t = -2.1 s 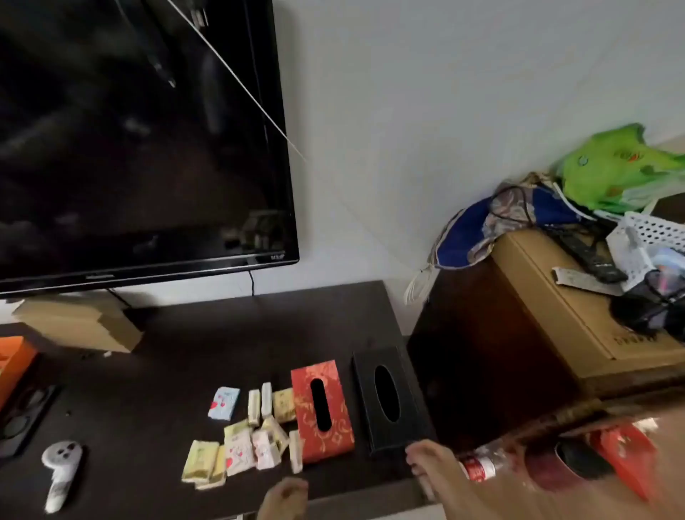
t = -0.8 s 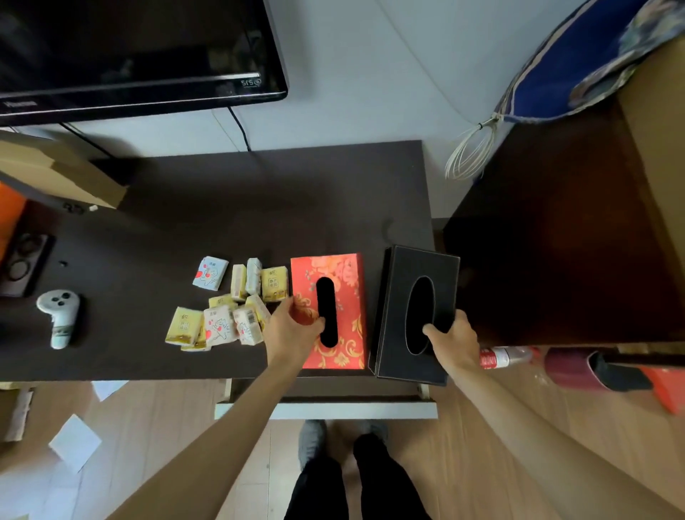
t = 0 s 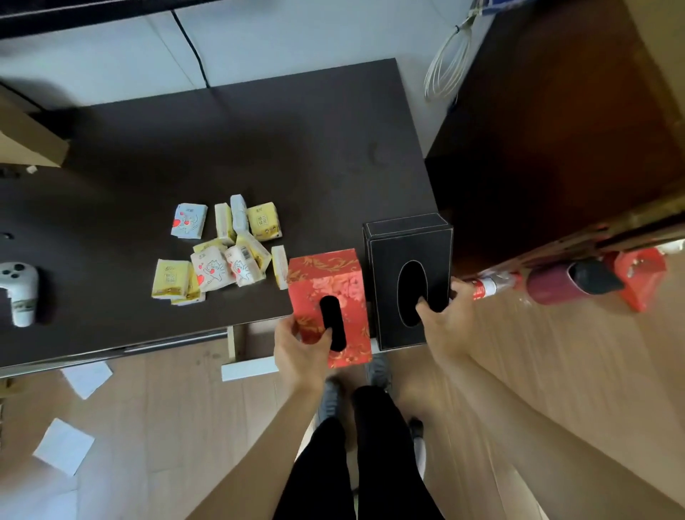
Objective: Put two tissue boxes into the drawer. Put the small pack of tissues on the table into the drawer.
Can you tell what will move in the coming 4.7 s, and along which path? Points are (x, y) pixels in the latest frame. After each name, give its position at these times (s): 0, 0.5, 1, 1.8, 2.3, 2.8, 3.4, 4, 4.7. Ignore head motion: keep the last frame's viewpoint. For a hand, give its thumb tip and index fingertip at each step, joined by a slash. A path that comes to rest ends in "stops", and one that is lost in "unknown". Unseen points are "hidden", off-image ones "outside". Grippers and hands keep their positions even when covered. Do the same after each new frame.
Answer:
red floral tissue box: (330, 311) (345, 394) (328, 402) (327, 402) (339, 402) (359, 402) stops
black leather tissue box: (411, 284) (415, 367) (385, 379) (390, 379) (414, 376) (416, 378) (394, 373) stops
yellow tissue pack: (171, 278) (171, 278) (171, 278) (171, 278) (171, 278) (171, 278) (171, 278) (174, 287) (272, 357)
yellow tissue pack: (279, 267) (279, 267) (279, 267) (279, 267) (279, 267) (279, 267) (279, 267) (292, 271) (291, 344)
left hand: (333, 330)/(306, 320) (345, 407)/(315, 395) (324, 412)/(301, 402) (322, 392)/(288, 354) (335, 395)/(310, 352) (350, 383)/(322, 347) (200, 296)/(204, 279) (194, 301)/(173, 266) (283, 376)/(270, 344)
right hand: (416, 301)/(440, 288) (420, 378)/(446, 363) (395, 392)/(416, 375) (398, 364)/(385, 315) (418, 357)/(406, 309) (412, 354)/(406, 307) (301, 279)/(306, 258) (298, 273)/(312, 238) (294, 354)/(297, 329)

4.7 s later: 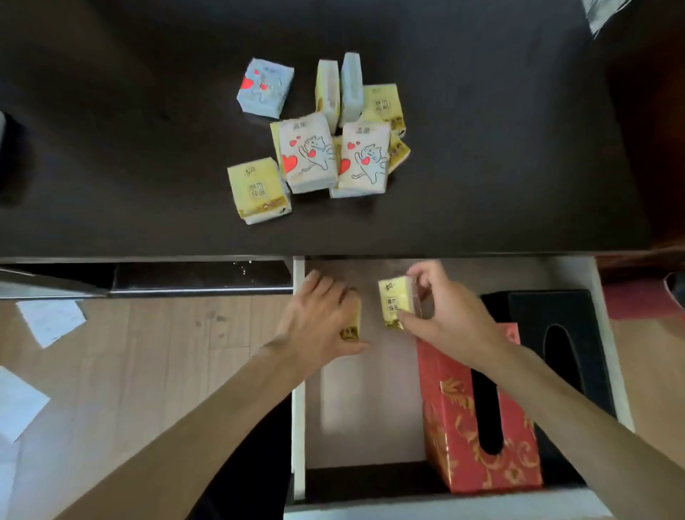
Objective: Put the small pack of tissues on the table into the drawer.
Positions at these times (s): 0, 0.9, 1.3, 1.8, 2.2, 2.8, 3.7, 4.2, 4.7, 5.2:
yellow tissue pack: (350, 318) (351, 328) (360, 325) (363, 327) (365, 334) stops
yellow tissue pack: (397, 300) (400, 326) (392, 327) (392, 327) (399, 344) stops
yellow tissue pack: (259, 190) (259, 190) (259, 190) (259, 190) (259, 190) (277, 204) (362, 330) (364, 373) (367, 376) (362, 358)
yellow tissue pack: (395, 151) (395, 151) (395, 151) (395, 151) (395, 151) (398, 143) (448, 226) (405, 376) (404, 377) (402, 359)
left hand: (370, 347)/(346, 300) (359, 356)/(352, 290) (366, 342)/(352, 295) (366, 340)/(359, 304) (376, 314)/(365, 286) (304, 224)/(263, 187) (375, 366)/(369, 301) (365, 402)/(360, 370) (380, 402)/(368, 367) (362, 372)/(357, 329)
right hand: (397, 316)/(408, 280) (409, 350)/(414, 308) (402, 344)/(384, 300) (398, 350)/(383, 296) (396, 308)/(396, 295) (408, 135)/(415, 112) (437, 258)/(450, 190) (406, 397)/(401, 375) (392, 395)/(395, 368) (398, 372)/(406, 326)

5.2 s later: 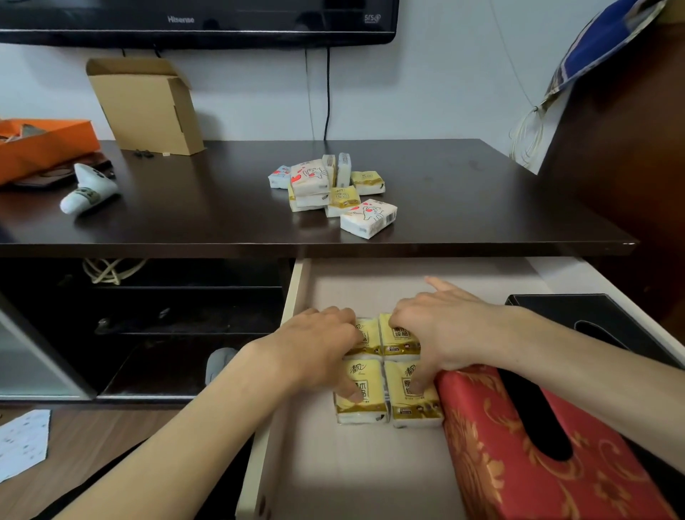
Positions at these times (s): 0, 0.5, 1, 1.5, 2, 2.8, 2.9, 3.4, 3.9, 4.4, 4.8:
yellow tissue pack: (308, 205) (308, 205) (308, 205) (308, 205) (307, 191) (334, 223) (334, 224) (351, 317) (373, 475) (368, 466) (368, 466)
yellow tissue pack: (342, 199) (342, 199) (342, 199) (342, 199) (345, 207) (380, 206) (379, 209) (408, 360) (419, 474) (427, 466) (427, 466)
yellow tissue pack: (308, 197) (308, 197) (278, 201) (249, 205) (232, 207) stops
pink cat-print tissue pack: (308, 179) (308, 179) (308, 176) (253, 194) (266, 214) stops
pink cat-print tissue pack: (368, 218) (368, 218) (361, 215) (384, 218) (396, 214) (416, 208) stops
left hand: (361, 397)/(354, 349) (377, 361)/(363, 324) (339, 199)/(317, 149) (254, 204)/(247, 178) (317, 220)/(306, 192) (339, 221)/(335, 215) (340, 222)/(333, 217) (364, 340)/(352, 300) (392, 507)/(385, 469) (387, 334)/(389, 336) (373, 351)/(363, 337)
right hand: (406, 391)/(409, 339) (382, 342)/(387, 317) (340, 231)/(356, 192) (350, 199)/(351, 173) (343, 226)/(352, 215) (369, 228)/(377, 183) (369, 232)/(378, 185) (407, 399)/(394, 333) (416, 484)/(440, 464) (403, 321)/(397, 327) (399, 330)/(390, 330)

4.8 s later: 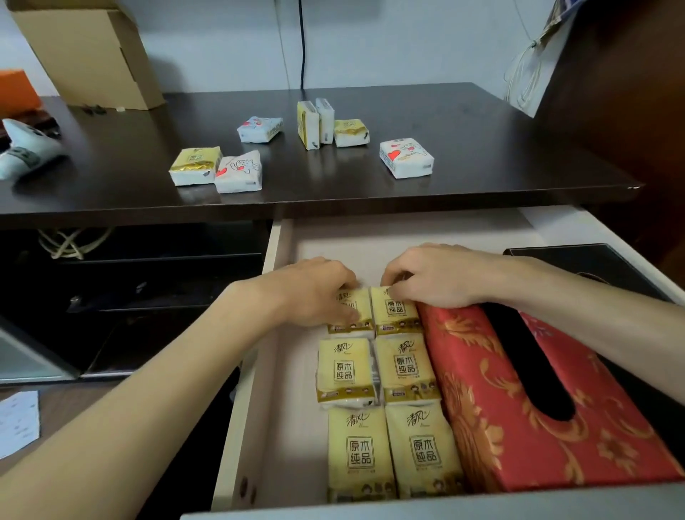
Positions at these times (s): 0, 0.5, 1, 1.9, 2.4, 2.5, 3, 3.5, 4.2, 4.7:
yellow tissue pack: (308, 124) (308, 124) (310, 125) (308, 157) (326, 169) (331, 177) (342, 287) (349, 301) (347, 296) (347, 296)
yellow tissue pack: (351, 132) (351, 132) (351, 132) (354, 137) (365, 165) (369, 170) (392, 275) (390, 294) stops
pink cat-print tissue pack: (239, 172) (239, 172) (239, 172) (239, 172) (239, 172) (239, 172) (239, 172) (239, 172) (256, 173) (323, 185)
pink cat-print tissue pack: (406, 158) (406, 158) (392, 155) (421, 148) (421, 148) (421, 148) (421, 148) (421, 148) (402, 164) (390, 173)
left hand: (361, 316)/(350, 302) (356, 213)/(362, 217) (322, 139)/(318, 113) (321, 170)/(312, 152) (322, 181)/(313, 161) (325, 187)/(315, 166) (348, 319)/(348, 265) (356, 331)/(359, 275) (262, 195)/(256, 178) (323, 196)/(306, 179)
right hand: (388, 292)/(379, 293) (403, 205)/(379, 201) (378, 160)/(380, 141) (360, 154)/(362, 154) (351, 177)/(361, 161) (355, 185)/(364, 165) (379, 305)/(378, 254) (382, 332)/(362, 252) (360, 159)/(357, 131) (382, 199)/(386, 181)

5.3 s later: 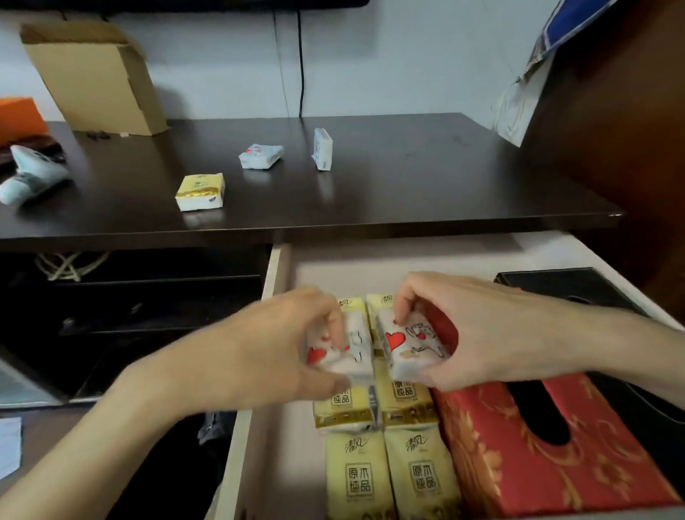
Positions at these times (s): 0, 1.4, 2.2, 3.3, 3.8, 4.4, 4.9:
yellow tissue pack: (200, 191) (200, 191) (252, 183) (301, 177) stops
pink cat-print tissue pack: (342, 346) (351, 380) stops
pink cat-print tissue pack: (411, 343) (404, 374) stops
blue cat-print tissue pack: (261, 157) (261, 157) (261, 157) (258, 183) (255, 208) (314, 349) (367, 457)
blue cat-print tissue pack: (322, 149) (322, 149) (326, 149) (339, 164) (348, 188) (403, 321) (430, 445)
left hand: (350, 393)/(344, 341) (347, 350)/(329, 352) (257, 194)/(256, 183) (270, 175)/(261, 180) (263, 206)/(257, 201) (337, 410)/(346, 309) outside/(404, 398)
right hand: (409, 383)/(398, 322) (382, 291)/(370, 285) (331, 166)/(335, 148) (332, 171)/(342, 162) (341, 198)/(357, 186) (401, 373)/(383, 293) (430, 506)/(401, 428)

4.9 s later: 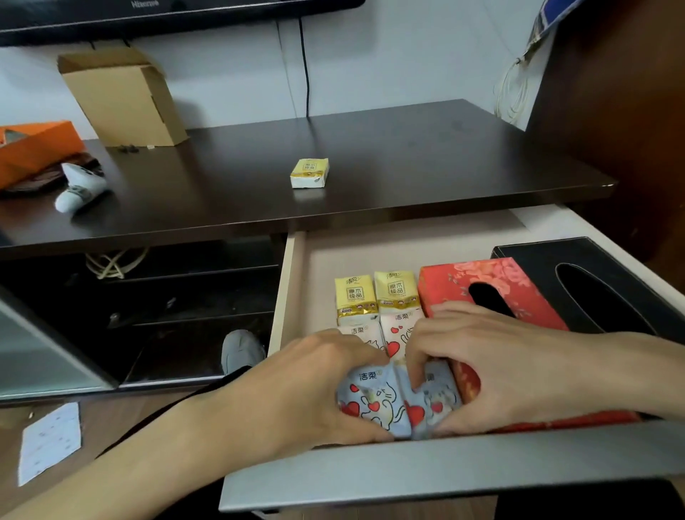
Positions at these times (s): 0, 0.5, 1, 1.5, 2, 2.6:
yellow tissue pack: (309, 173) (309, 173) (316, 171) (350, 195) (368, 215) (397, 279)
left hand: (401, 437)/(402, 348) (382, 418)/(400, 376) (326, 184)/(322, 158) (361, 207)/(351, 191) (304, 229)/(315, 223) (293, 319)/(307, 308)
right hand: (424, 430)/(402, 377) (415, 370)/(422, 376) (389, 209)/(380, 186) (388, 212)/(383, 181) (360, 234)/(363, 194) (394, 304)/(393, 260)

